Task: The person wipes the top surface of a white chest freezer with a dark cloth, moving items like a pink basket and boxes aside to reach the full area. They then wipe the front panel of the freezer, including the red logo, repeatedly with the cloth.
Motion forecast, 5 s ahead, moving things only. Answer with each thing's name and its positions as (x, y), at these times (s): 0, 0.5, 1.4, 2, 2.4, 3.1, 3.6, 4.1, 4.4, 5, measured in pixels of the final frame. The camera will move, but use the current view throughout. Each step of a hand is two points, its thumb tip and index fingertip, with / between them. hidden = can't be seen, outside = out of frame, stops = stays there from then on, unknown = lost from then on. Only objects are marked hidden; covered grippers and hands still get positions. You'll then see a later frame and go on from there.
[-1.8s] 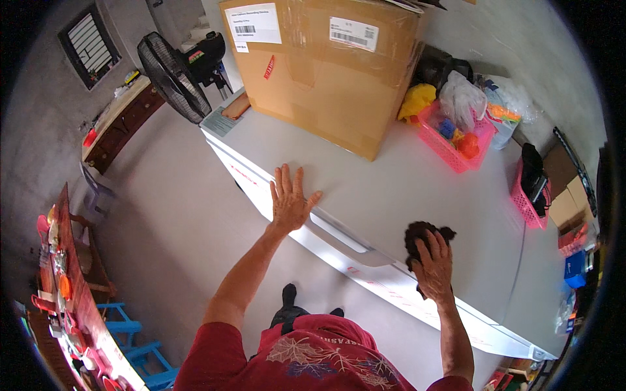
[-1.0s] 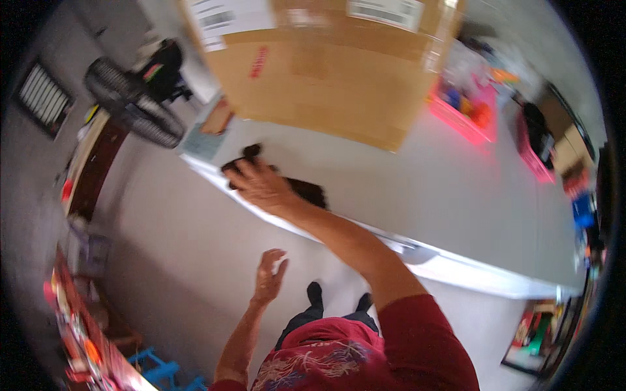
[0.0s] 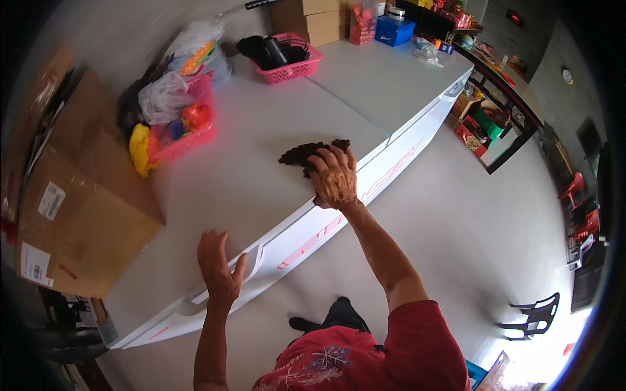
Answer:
dark brown cloth: (315, 158) (384, 145) (276, 234) (323, 203) (265, 241) (344, 200) (291, 229) (241, 266) (303, 217) (297, 234)
left hand: (242, 256)/(226, 235) (243, 256)/(220, 232) (250, 314)/(235, 301) (228, 289)/(219, 283) (234, 275)/(222, 272) (231, 271)/(222, 269) (236, 279)/(223, 278) (222, 298)/(202, 298) (217, 287)/(204, 288) (222, 290)/(207, 291)
right hand: (313, 174)/(313, 158) (388, 139)/(398, 134) (257, 252)/(267, 230) (305, 209)/(323, 187) (256, 260)/(251, 257) (351, 192)/(352, 186) (263, 232)/(276, 219) (235, 281)/(229, 280) (286, 220)/(295, 210) (276, 232)/(291, 217)

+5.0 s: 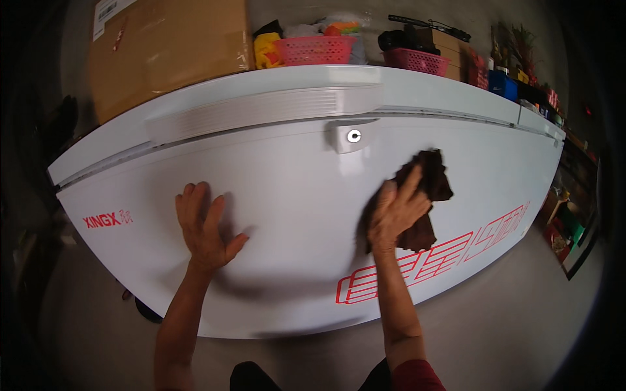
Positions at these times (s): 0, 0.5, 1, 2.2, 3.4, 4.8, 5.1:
dark brown cloth: (416, 198) (260, 207) (243, 189) (130, 196) (217, 324) (248, 335) (181, 310)
left hand: (243, 230)/(221, 196) (269, 271)/(224, 217) (276, 207)/(216, 170) (148, 203)/(120, 188) (211, 317)/(214, 322) (226, 334)/(230, 330) (173, 307)/(168, 306)
right hand: (387, 180)/(415, 165) (256, 236)/(238, 219) (361, 190)/(380, 164) (364, 190)/(388, 163) (368, 183)/(388, 154) (371, 182)/(405, 147) (367, 183)/(392, 150)

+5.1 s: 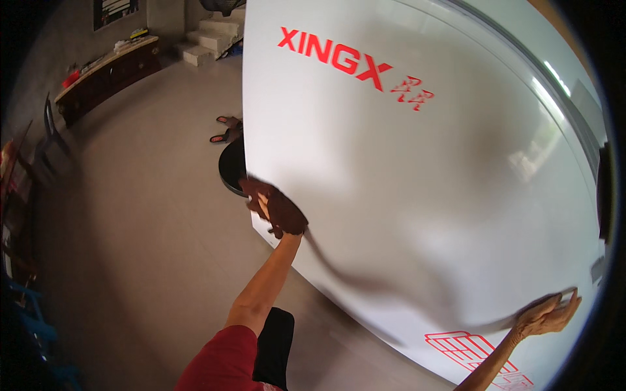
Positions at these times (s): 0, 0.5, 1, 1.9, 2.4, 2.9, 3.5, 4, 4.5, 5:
dark brown cloth: (277, 206) (430, 228) (483, 281) (389, 271) (550, 301) (498, 370) (427, 297) (550, 316) (466, 370) (486, 354)
left hand: (271, 197)/(266, 191) (462, 263)/(462, 236) (467, 312)/(496, 276) (361, 236)/(366, 199) (424, 268)/(441, 250) (427, 265)/(443, 242) (428, 267)/(446, 248) (428, 269)/(445, 246) (419, 261)/(435, 234) (419, 259)/(435, 234)
right hand: (559, 296)/(578, 288) (552, 295)/(571, 289) (437, 333)/(475, 324) (377, 270)/(375, 266) (544, 293)/(568, 283) (511, 368)/(514, 368) (410, 306)/(413, 303) (548, 312)/(562, 311) (482, 371)/(482, 362) (490, 343)/(485, 351)

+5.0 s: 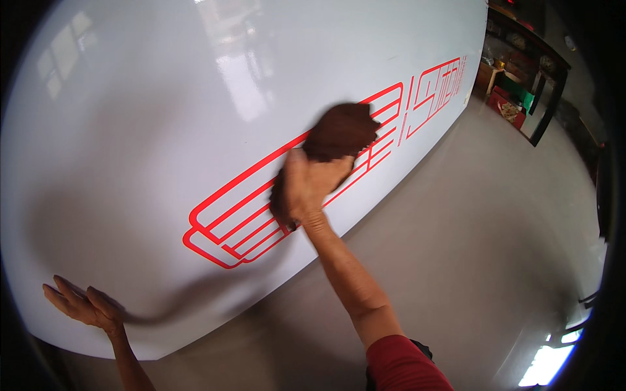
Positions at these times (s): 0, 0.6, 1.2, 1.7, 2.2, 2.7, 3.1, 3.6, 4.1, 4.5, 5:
dark brown cloth: (328, 152) (292, 146) (358, 215) (308, 255) (274, 220) (324, 242) (244, 303) (303, 231) (219, 316) (281, 286) (225, 288)
right hand: (300, 148)/(326, 150) (270, 170)/(301, 122) (372, 194)/(364, 198) (315, 236)/(314, 237) (259, 234)/(264, 209) (327, 221)/(339, 225) (238, 276)/(252, 275) (301, 210)/(309, 217) (218, 304)/(237, 294) (286, 267)/(285, 260) (222, 284)/(221, 279)

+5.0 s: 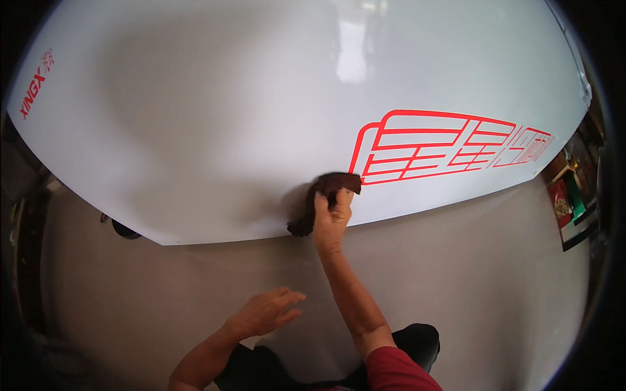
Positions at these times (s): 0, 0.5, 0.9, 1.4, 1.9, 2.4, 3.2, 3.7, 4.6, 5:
dark brown cloth: (323, 197) (259, 176) (254, 178) (388, 74) (270, 70) (238, 29) outside (424, 21) outside (533, 61)
left hand: (298, 314)/(302, 299) (296, 313)/(298, 298) (290, 313)/(294, 297) (301, 315)/(306, 299) (298, 314)/(299, 298) (305, 313)/(309, 297) (310, 307)/(314, 292) (368, 120)/(372, 78) (425, 32)/outside (431, 28)/outside
right hand: (321, 193)/(324, 188) (232, 185)/(223, 181) (240, 192)/(226, 188) (352, 71)/(377, 32) (264, 76)/(266, 60) (218, 58)/(228, 19) outside (416, 35)/(427, 1) outside (525, 35)/(531, 44)

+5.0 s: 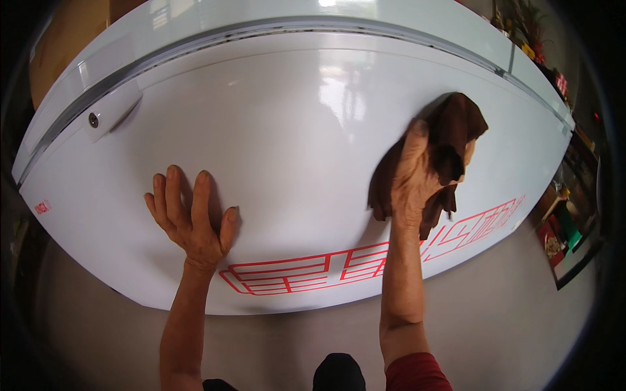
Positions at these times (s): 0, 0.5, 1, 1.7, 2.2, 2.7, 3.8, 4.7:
dark brown cloth: (432, 156) (311, 223) (342, 241) (332, 208) (437, 139) (289, 141) (311, 224) (461, 134)
left hand: (228, 208)/(201, 173) (218, 208)/(199, 171) (226, 211)/(208, 171) (228, 204)/(210, 171) (225, 203)/(205, 171) (230, 208)/(213, 178) (234, 225)/(221, 179) (284, 198)/(259, 164)
right hand: (411, 126)/(440, 124) (302, 230)/(306, 228) (306, 227)/(317, 230) (293, 205)/(317, 180) (418, 143)/(428, 123) (260, 160)/(276, 98) (295, 227)/(311, 205) (435, 130)/(458, 100)

